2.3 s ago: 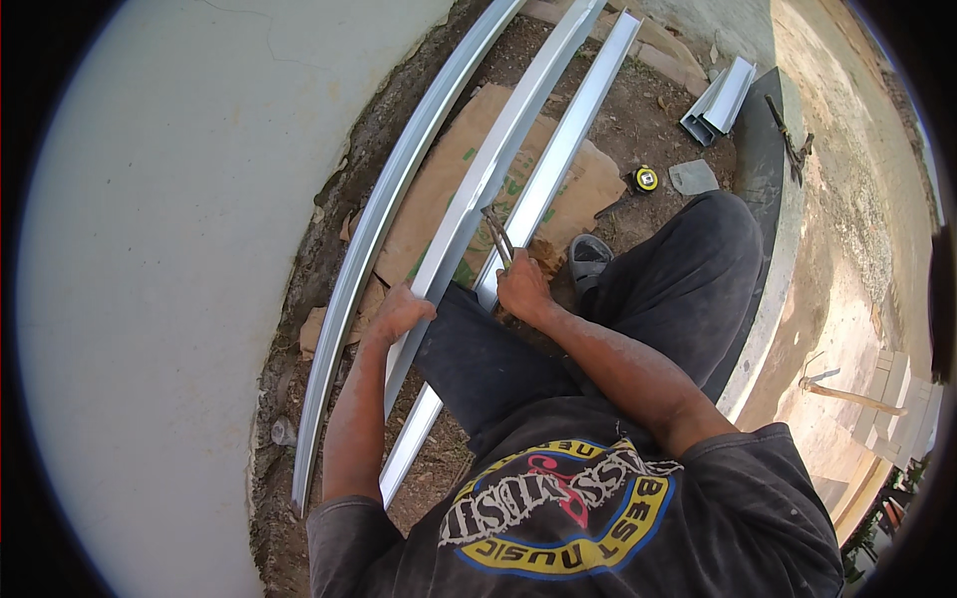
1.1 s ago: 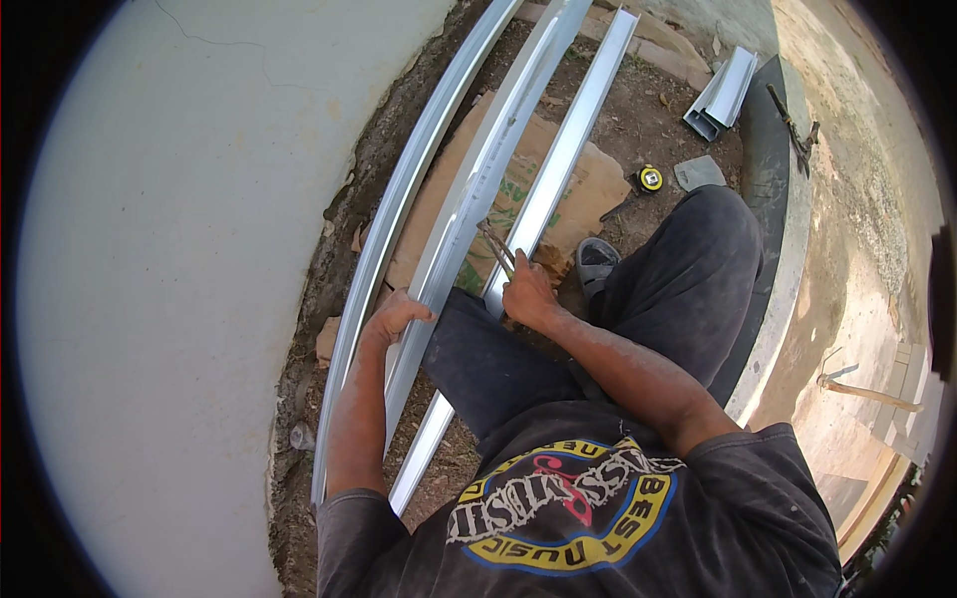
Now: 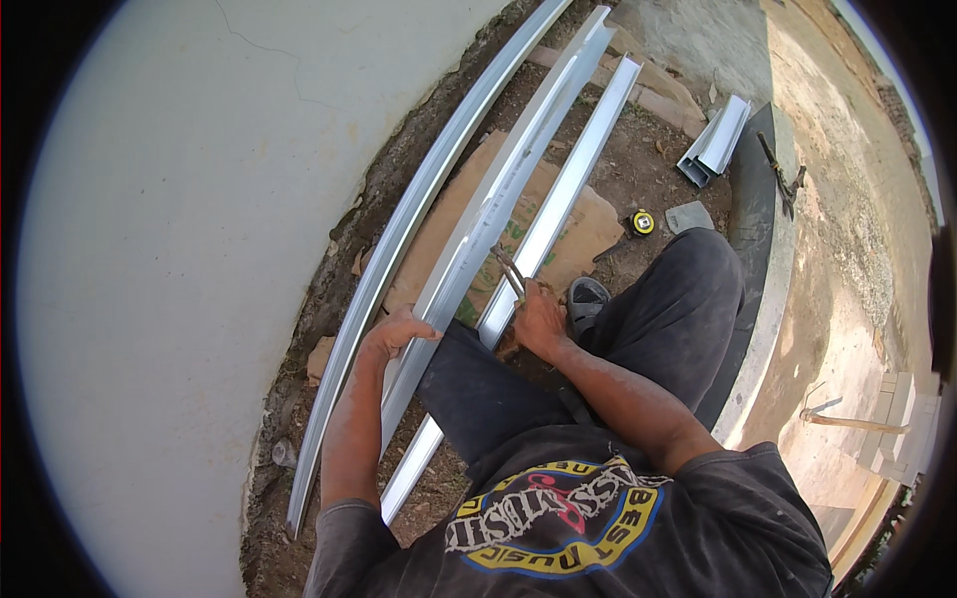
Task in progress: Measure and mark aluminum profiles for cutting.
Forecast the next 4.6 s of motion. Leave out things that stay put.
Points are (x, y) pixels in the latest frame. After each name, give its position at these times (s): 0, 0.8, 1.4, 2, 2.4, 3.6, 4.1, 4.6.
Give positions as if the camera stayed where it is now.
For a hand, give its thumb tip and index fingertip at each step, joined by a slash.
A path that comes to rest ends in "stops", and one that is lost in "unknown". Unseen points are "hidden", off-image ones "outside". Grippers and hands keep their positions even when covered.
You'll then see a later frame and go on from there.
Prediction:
long silver aluminum channel profile: (467, 245) (498, 237) (482, 243) (470, 245) (472, 250) stops
metal pincer pliers: (511, 275) (534, 260) (543, 219) (525, 274) (519, 288) (508, 284) (510, 285) (499, 293)
left hand: (433, 334)/(433, 314) (496, 281)/(481, 256) (398, 330)/(445, 339) (442, 325)/(442, 307) (449, 319)/(450, 309) (466, 322)/(446, 299) (440, 321)/(447, 310) (451, 323)/(447, 304)
right hand: (517, 307)/(528, 287) (515, 256)/(517, 262) (520, 199)/(528, 201) (519, 287)/(519, 286) (521, 312)/(525, 283) (511, 311)/(529, 300) (520, 310)/(530, 298) (503, 322)/(516, 309)

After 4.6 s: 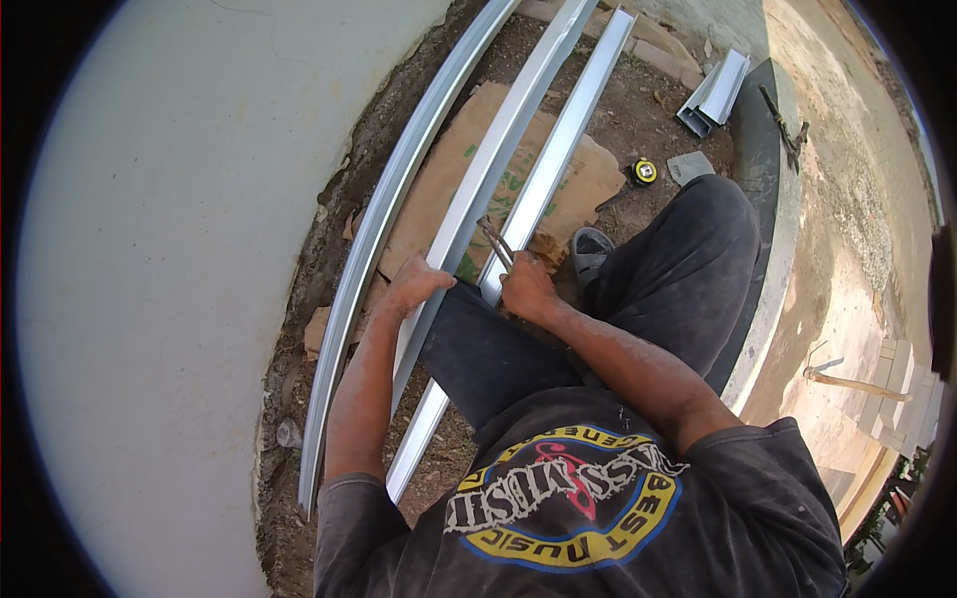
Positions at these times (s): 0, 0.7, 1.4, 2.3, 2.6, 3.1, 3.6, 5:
long silver aluminum channel profile: (464, 209) (460, 211) (458, 217) (460, 214) (457, 212) (459, 211) (459, 213) (480, 196)
metal pincer pliers: (499, 247) (497, 253) (497, 261) (500, 241) (504, 244) (518, 241) (483, 236) (512, 231)
left hand: (451, 281)/(445, 262) (442, 283)/(440, 265) (428, 284)/(439, 269) (440, 284)/(439, 268) (426, 283)/(438, 272) (433, 278)/(439, 273) (439, 280)/(441, 275) (450, 276)/(436, 265)
right hand: (505, 277)/(518, 263) (508, 281)/(515, 268) (523, 282)/(520, 270) (506, 269)/(519, 250) (519, 270)/(522, 252) (515, 265)/(527, 241) (488, 262)/(493, 232) (536, 256)/(548, 248)

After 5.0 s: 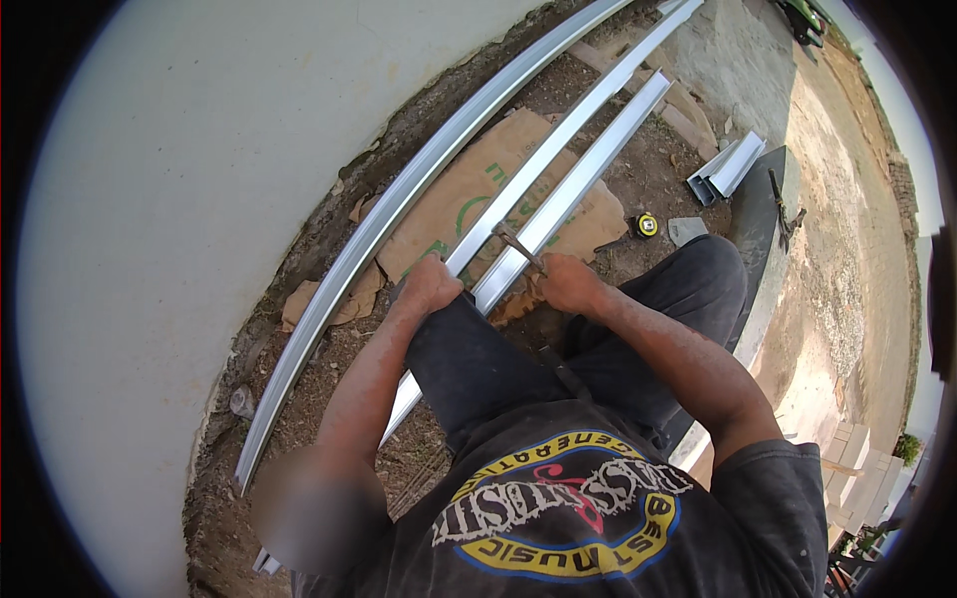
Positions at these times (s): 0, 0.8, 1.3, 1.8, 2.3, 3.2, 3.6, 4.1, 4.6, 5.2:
long silver aluminum channel profile: (496, 211) (481, 216) (482, 218) (499, 206) (491, 202) (496, 211) (491, 207) (469, 214) stops
metal pincer pliers: (520, 250) (498, 256) (504, 262) (513, 257) (516, 241) (526, 237) (519, 233) (505, 248) (498, 253) (485, 256)
left hand: (451, 279)/(438, 266) (445, 284)/(432, 278) (447, 278)/(435, 266) (451, 277)/(437, 263) (448, 280)/(434, 267) (447, 273)/(435, 265) (447, 277)/(431, 262) (431, 271)/(440, 274) (438, 275)/(429, 273) (445, 275)/(432, 276)
right hand: (538, 277)/(549, 273) (511, 279)/(513, 257) (528, 287)/(534, 280) (540, 296)/(554, 296) (521, 265)/(527, 254) (545, 271)/(557, 267) (541, 262)/(548, 260) (508, 278)/(514, 278) (511, 279)/(515, 257) (504, 282)/(507, 260)

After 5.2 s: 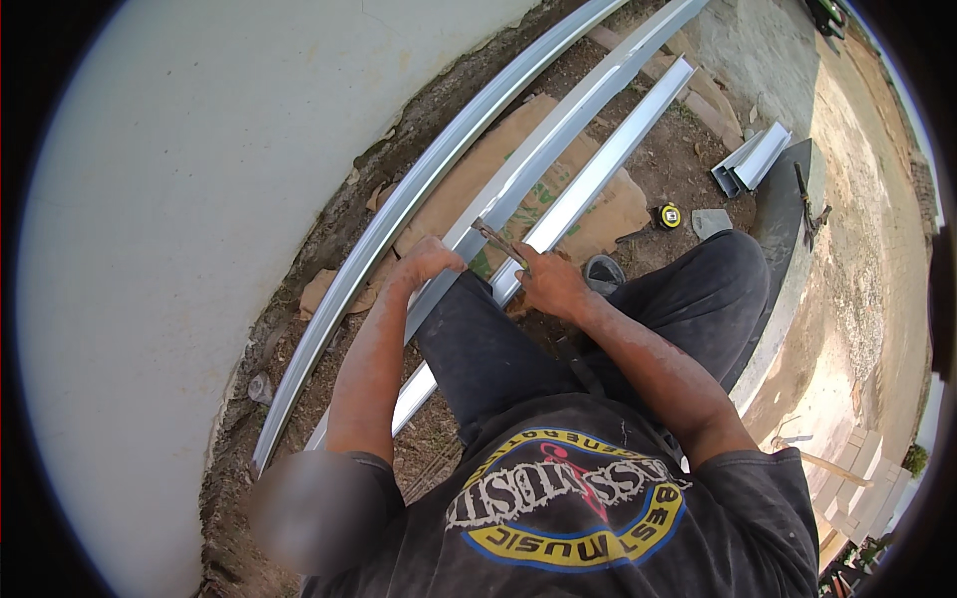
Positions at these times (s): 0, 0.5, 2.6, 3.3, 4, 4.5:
long silver aluminum channel profile: (490, 206) (500, 203) (528, 181) (554, 177) (547, 154) (532, 170)
metal pincer pliers: (502, 247) (510, 252) (587, 193) (562, 213) (536, 216) (589, 186)
left hand: (461, 265)/(449, 265) (464, 271)/(450, 254) (457, 301)/(448, 284) (434, 312)/(430, 268) (406, 386)/(403, 369) (413, 359)/(414, 344)
right hand: (521, 273)/(524, 250) (542, 281)/(550, 272) (566, 201)/(564, 212) (545, 208)/(533, 220) (545, 177)/(534, 185) (566, 188)/(569, 191)

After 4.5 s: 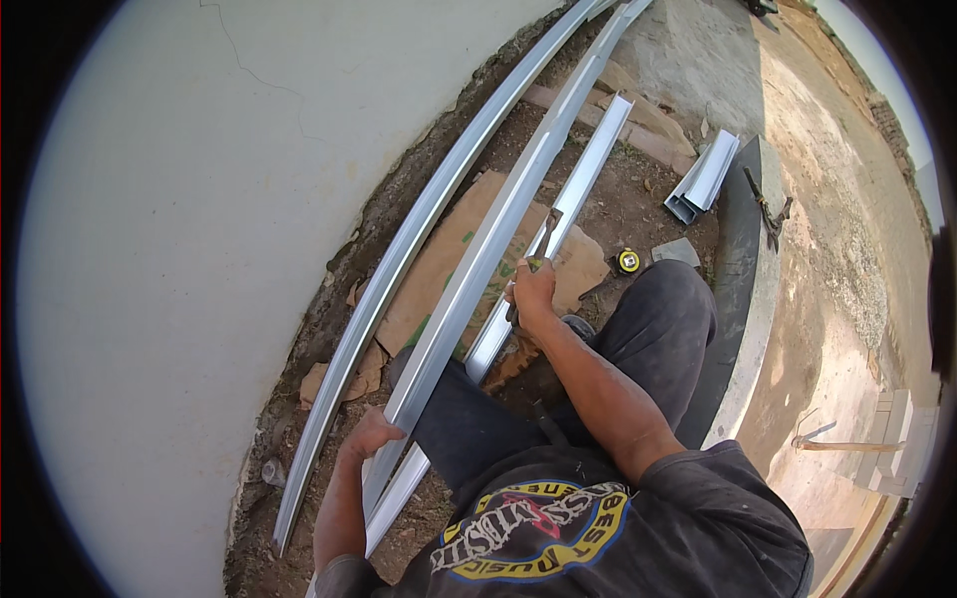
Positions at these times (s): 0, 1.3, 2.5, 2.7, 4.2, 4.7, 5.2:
long silver aluminum channel profile: (487, 247) (454, 283) (458, 276) (458, 277) (469, 271) (463, 277) (461, 281)
metal pincer pliers: (540, 253) (493, 280) (498, 265) (498, 266) (516, 262) stops
left hand: (402, 435)/(403, 421) (406, 396)/(399, 380) (407, 395)/(397, 385) (407, 398)/(402, 385) (421, 391)/(397, 377) (419, 394)/(397, 379) (405, 396)/(398, 381)
right hand: (518, 260)/(523, 262) (497, 303)/(502, 286) (507, 280)/(506, 263) (508, 281)/(504, 261) (537, 282)/(553, 279) (528, 279)/(516, 260) (532, 280)/(540, 264)

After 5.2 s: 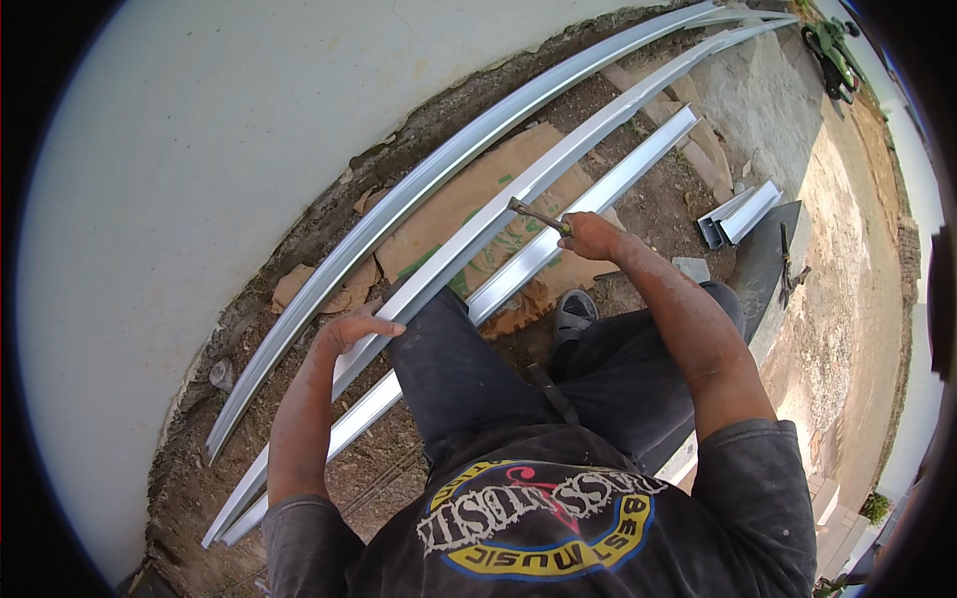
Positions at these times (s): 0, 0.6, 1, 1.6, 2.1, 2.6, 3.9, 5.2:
long silver aluminum channel profile: (486, 223) (497, 224) (501, 212) (502, 212) (509, 207) (504, 213) (502, 215) (487, 208)
metal pincer pliers: (543, 218) (551, 224) (554, 230) (536, 244) (557, 231) (536, 250) (543, 249) (523, 230)
left hand: (396, 328)/(385, 309) (408, 345)/(375, 318) (403, 340)/(382, 308) (402, 342)/(380, 311) (404, 337)/(376, 307) (399, 336)/(382, 305) (399, 335)/(377, 304) (376, 326)/(369, 318)
right hand: (560, 245)/(571, 233) (588, 247)/(591, 242) (554, 247)/(560, 251) (526, 251)/(527, 262) (555, 252)/(565, 270) (529, 268)/(534, 278) (537, 279)/(555, 290) (511, 249)/(519, 255)

